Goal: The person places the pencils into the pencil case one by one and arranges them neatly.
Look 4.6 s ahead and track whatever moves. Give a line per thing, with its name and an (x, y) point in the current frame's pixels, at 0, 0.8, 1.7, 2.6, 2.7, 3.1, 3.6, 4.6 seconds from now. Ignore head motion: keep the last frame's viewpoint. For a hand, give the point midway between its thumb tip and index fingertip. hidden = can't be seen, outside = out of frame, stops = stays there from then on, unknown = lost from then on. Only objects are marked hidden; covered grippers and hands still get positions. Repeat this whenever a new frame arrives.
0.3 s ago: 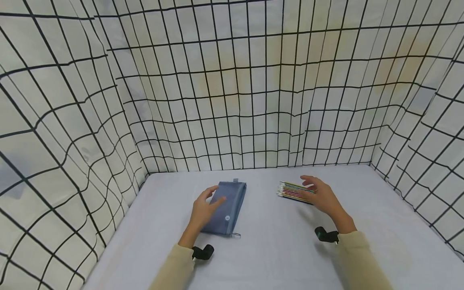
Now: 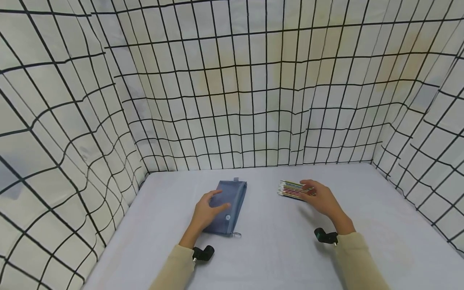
dark blue pencil: (304, 201) (304, 201) (303, 204) (297, 202) (296, 202) (290, 203) (273, 209) (241, 205)
right hand: (291, 188) (294, 200) (296, 204) (286, 199) (285, 199) (278, 195) (263, 200) (232, 197)

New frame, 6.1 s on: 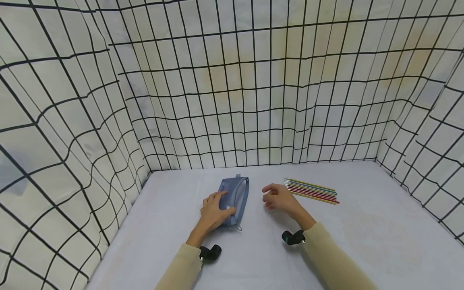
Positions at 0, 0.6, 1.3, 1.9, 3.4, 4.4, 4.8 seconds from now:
right hand: (254, 194) (284, 189) (298, 190) (300, 193) (301, 200) (299, 192) (295, 191)

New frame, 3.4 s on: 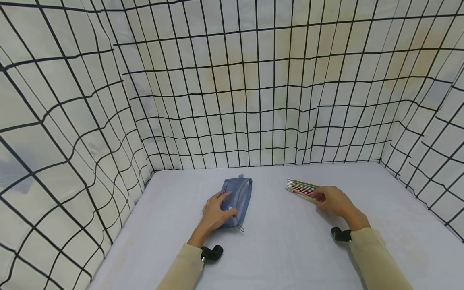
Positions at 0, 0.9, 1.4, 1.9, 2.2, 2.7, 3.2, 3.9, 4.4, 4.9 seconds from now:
yellow pencil: (314, 201) (311, 195) (308, 193) (301, 193) (295, 197) (282, 202) (268, 205) (254, 206) (248, 207) (243, 205)
right hand: (304, 200) (302, 193) (298, 191) (291, 188) (284, 189) (272, 194) (258, 197) (245, 200) (238, 197) (234, 196)

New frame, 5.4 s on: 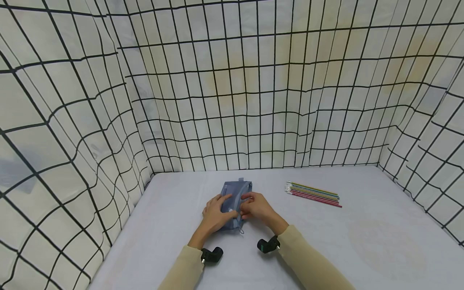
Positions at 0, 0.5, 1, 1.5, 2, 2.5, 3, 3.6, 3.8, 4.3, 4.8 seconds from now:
right hand: (232, 202) (241, 201) (265, 197) (282, 195) (292, 193) (299, 195) (303, 198) (305, 201) (304, 202) (303, 198) (302, 196)

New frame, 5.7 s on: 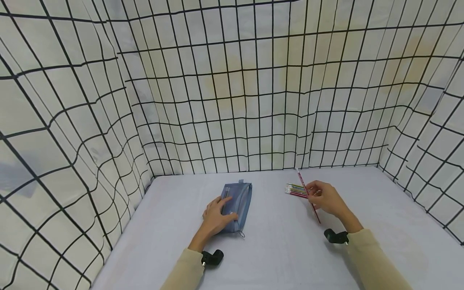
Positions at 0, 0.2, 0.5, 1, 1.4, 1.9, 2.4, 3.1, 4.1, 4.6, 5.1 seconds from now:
red pencil: (310, 197) (307, 198) (305, 199) (297, 200) (288, 206) (275, 208) (261, 209) (250, 211) (242, 211) hidden hidden
right hand: (297, 193) (296, 192) (293, 192) (286, 193) (278, 197) (265, 200) (252, 201) (240, 204) (234, 201) (236, 202) (263, 199)

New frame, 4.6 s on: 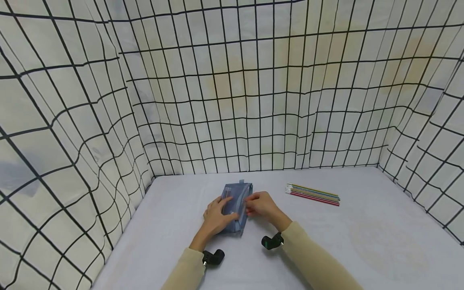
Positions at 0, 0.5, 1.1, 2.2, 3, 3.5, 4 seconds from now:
right hand: (237, 202) (263, 199) (293, 193) (305, 198) (306, 203) (306, 203) (305, 197)

